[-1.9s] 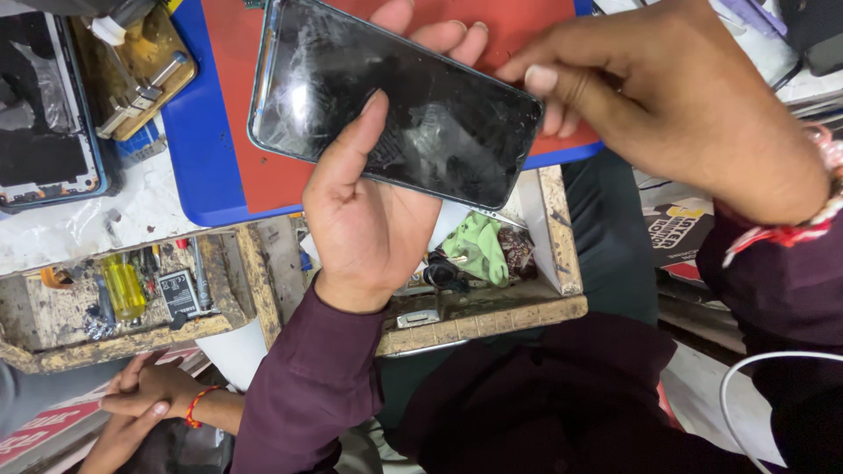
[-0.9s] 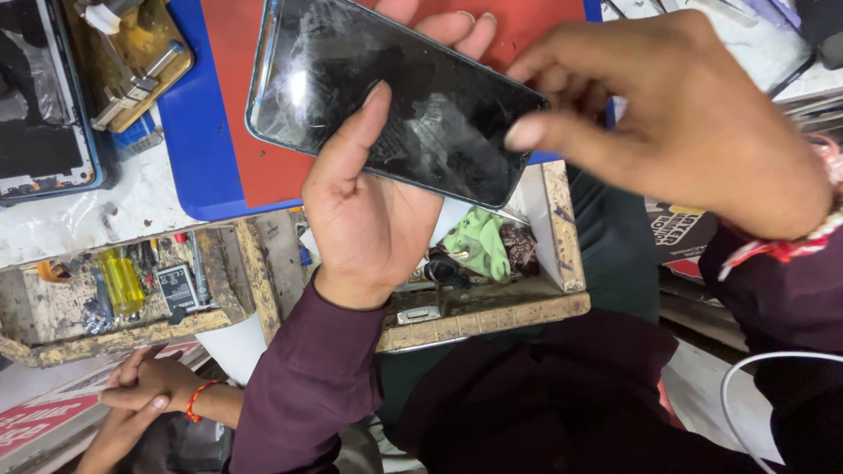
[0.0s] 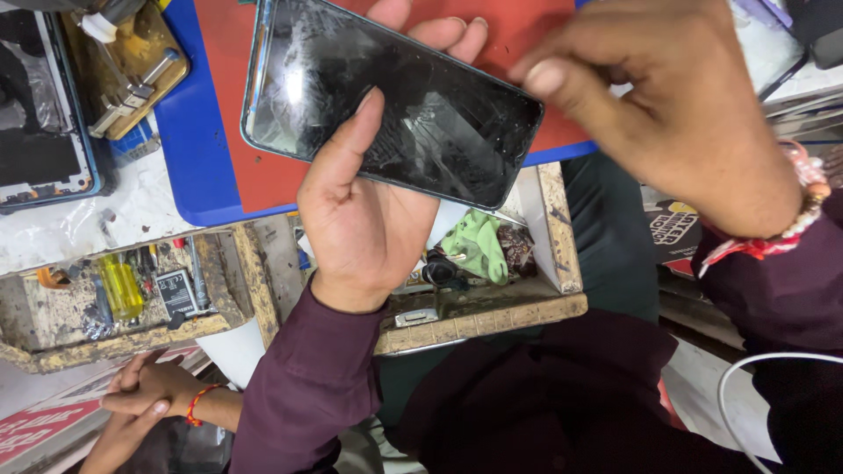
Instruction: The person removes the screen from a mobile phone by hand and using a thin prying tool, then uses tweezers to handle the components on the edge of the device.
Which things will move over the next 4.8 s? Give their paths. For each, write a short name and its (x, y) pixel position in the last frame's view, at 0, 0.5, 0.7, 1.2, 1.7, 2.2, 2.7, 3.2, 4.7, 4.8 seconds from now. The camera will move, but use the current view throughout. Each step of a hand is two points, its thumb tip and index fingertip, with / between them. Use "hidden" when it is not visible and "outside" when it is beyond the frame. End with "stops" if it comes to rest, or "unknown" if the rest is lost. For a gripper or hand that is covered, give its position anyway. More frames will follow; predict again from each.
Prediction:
black-screened smartphone with teal frame: (391, 96) (389, 96) (386, 96) (384, 95) (384, 94) (388, 95) (386, 94) (388, 100) (540, 202) (515, 209)
left hand: (374, 100)/(397, 18) (368, 97)/(396, 15) (369, 100)/(394, 17) (366, 97)/(395, 24) (368, 97)/(394, 28) (372, 95)/(402, 38) (370, 97)/(400, 39) (371, 102)/(397, 30) (570, 327)/(567, 201) (540, 393)/(563, 212)
right hand: (528, 64)/(535, 64) (549, 52)/(532, 60) (509, 128)/(512, 71) (489, 172)/(503, 93) (492, 154)/(505, 67) (506, 122)/(503, 82) (512, 77)/(505, 68) (597, 57)/(526, 20) (596, 127)/(606, 51) (547, 121)/(537, 37)

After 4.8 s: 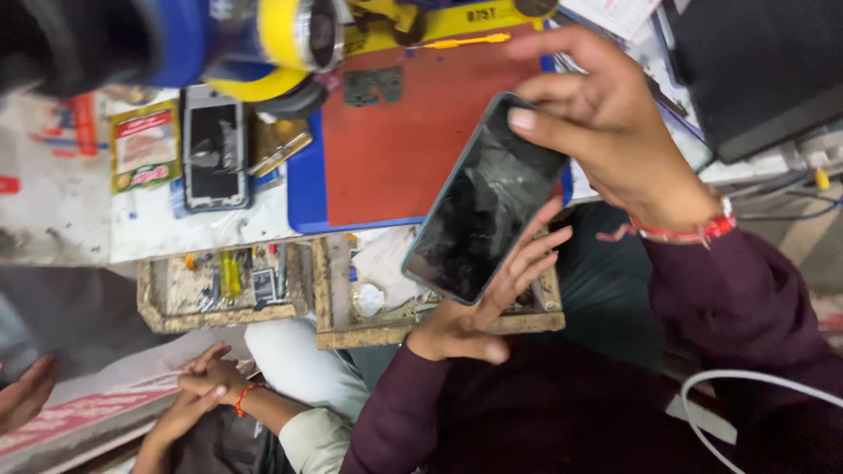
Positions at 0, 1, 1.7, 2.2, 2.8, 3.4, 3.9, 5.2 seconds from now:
black-screened smartphone with teal frame: (487, 198) (485, 111) (478, 116) (485, 120) (484, 124) (481, 125) (478, 125) (486, 127)
left hand: (494, 348)/(531, 205) (419, 181)/(506, 160) (409, 186)/(480, 164) (420, 191)/(489, 164) (419, 188)/(482, 165) (416, 191)/(490, 167) (412, 197)/(481, 164) (421, 201)/(479, 159)
right hand: (519, 125)/(514, 53) (479, 88)/outside (473, 156)/outside (467, 122)/outside (481, 140)/outside (468, 123)/outside (482, 155)/outside (472, 144)/outside

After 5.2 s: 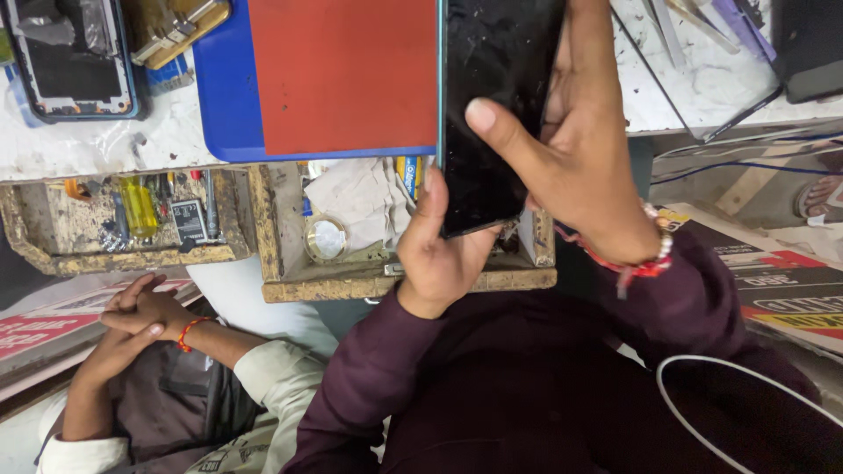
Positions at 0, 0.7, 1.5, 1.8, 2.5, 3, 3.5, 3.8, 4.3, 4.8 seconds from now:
black-screened smartphone with teal frame: (497, 103) (490, 104) (479, 108) (473, 112) (480, 108) (476, 97) (467, 93) (475, 94) (483, 89) (489, 95)
left hand: (423, 175)/(486, 137) (422, 172)/(486, 133) (406, 168)/(484, 142) (408, 173)/(486, 150) (410, 167)/(490, 146) (396, 160)/(488, 145) (388, 149)/(480, 137) (388, 143)/(485, 147) (406, 153)/(497, 140) (410, 156)/(499, 140)
right hand: (483, 117)/outside (478, 133)/outside (479, 140)/outside (456, 134)/outside (472, 120)/outside (484, 119)/outside (494, 133)/outside (504, 132)/outside (490, 116)/outside (490, 99)/outside

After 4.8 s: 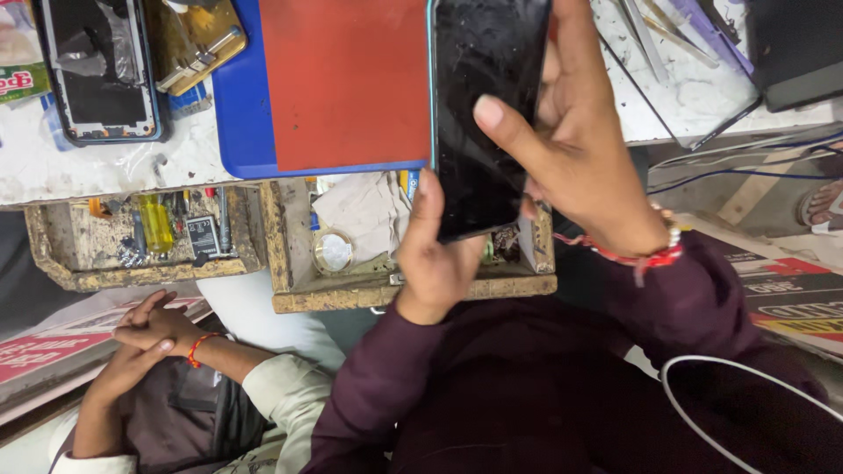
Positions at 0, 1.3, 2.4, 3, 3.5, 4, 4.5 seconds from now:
black-screened smartphone with teal frame: (485, 112) (462, 107) (456, 116) (456, 122) (465, 116) (477, 124) (495, 147)
left hand: (413, 169)/(496, 153) (382, 143)/(480, 142) (384, 156)/(469, 147) (382, 170)/(479, 154) (391, 154)/(476, 150) (401, 157)/(480, 168) (414, 166)/(498, 161)
right hand: (486, 115)/outside (523, 123)/outside (482, 232)/(457, 141) (560, 157)/(580, 19) (511, 227)/(486, 137) (514, 230)/(475, 152) (585, 93)/outside

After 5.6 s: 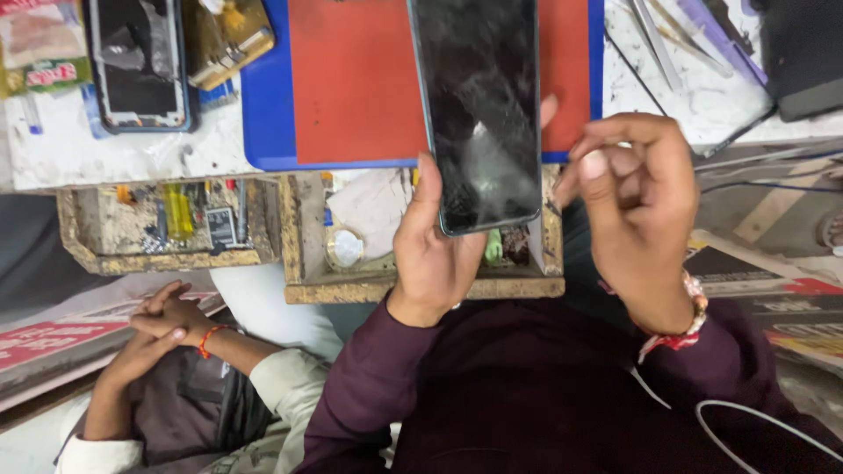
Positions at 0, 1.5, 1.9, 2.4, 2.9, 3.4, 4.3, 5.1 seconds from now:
black-screened smartphone with teal frame: (481, 103) (574, 150) (620, 161) (593, 173) (640, 153) (627, 141) (649, 133) (633, 135)
left hand: (419, 147)/(502, 100) (500, 233)/(476, 188) (521, 198)/(505, 206) (480, 154)/(463, 132) (532, 226)/(487, 111) (527, 247)/(458, 125) (526, 229)/(498, 146) (521, 215)/(501, 142)
right hand: (586, 148)/(575, 174) (602, 232)/(616, 189) (626, 255)/(635, 205) (615, 252)/(635, 205) (643, 240)/(664, 203) (636, 233)/(670, 198) (632, 227)/(659, 195) (617, 226)/(656, 188)

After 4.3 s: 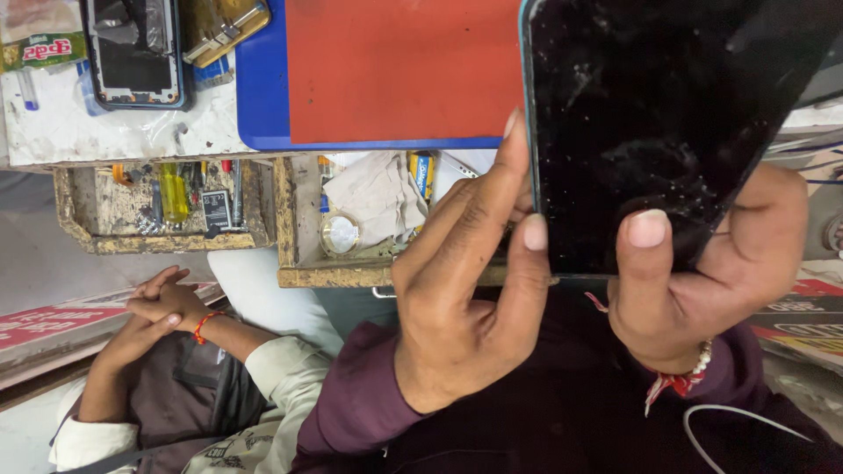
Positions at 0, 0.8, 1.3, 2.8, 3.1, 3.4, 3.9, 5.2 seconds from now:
black-screened smartphone with teal frame: (659, 121) (642, 124) (645, 125) (638, 122) (635, 122) (628, 121) (621, 124) (615, 105)
left hand: (531, 217)/(505, 130) (526, 202)/(509, 125) (522, 185)/(511, 124) (533, 205)/(512, 124) (533, 185)/(512, 128) (523, 192)/(506, 125) (521, 192)/(505, 134) (533, 151)/(514, 112)
right hand: (638, 218)/(666, 189) (623, 218)/(663, 182) (621, 220)/(679, 175) (625, 206)/(681, 178) (623, 210)/(681, 173) (619, 206)/(674, 171) (614, 213)/(670, 180) (605, 174)/(653, 155)

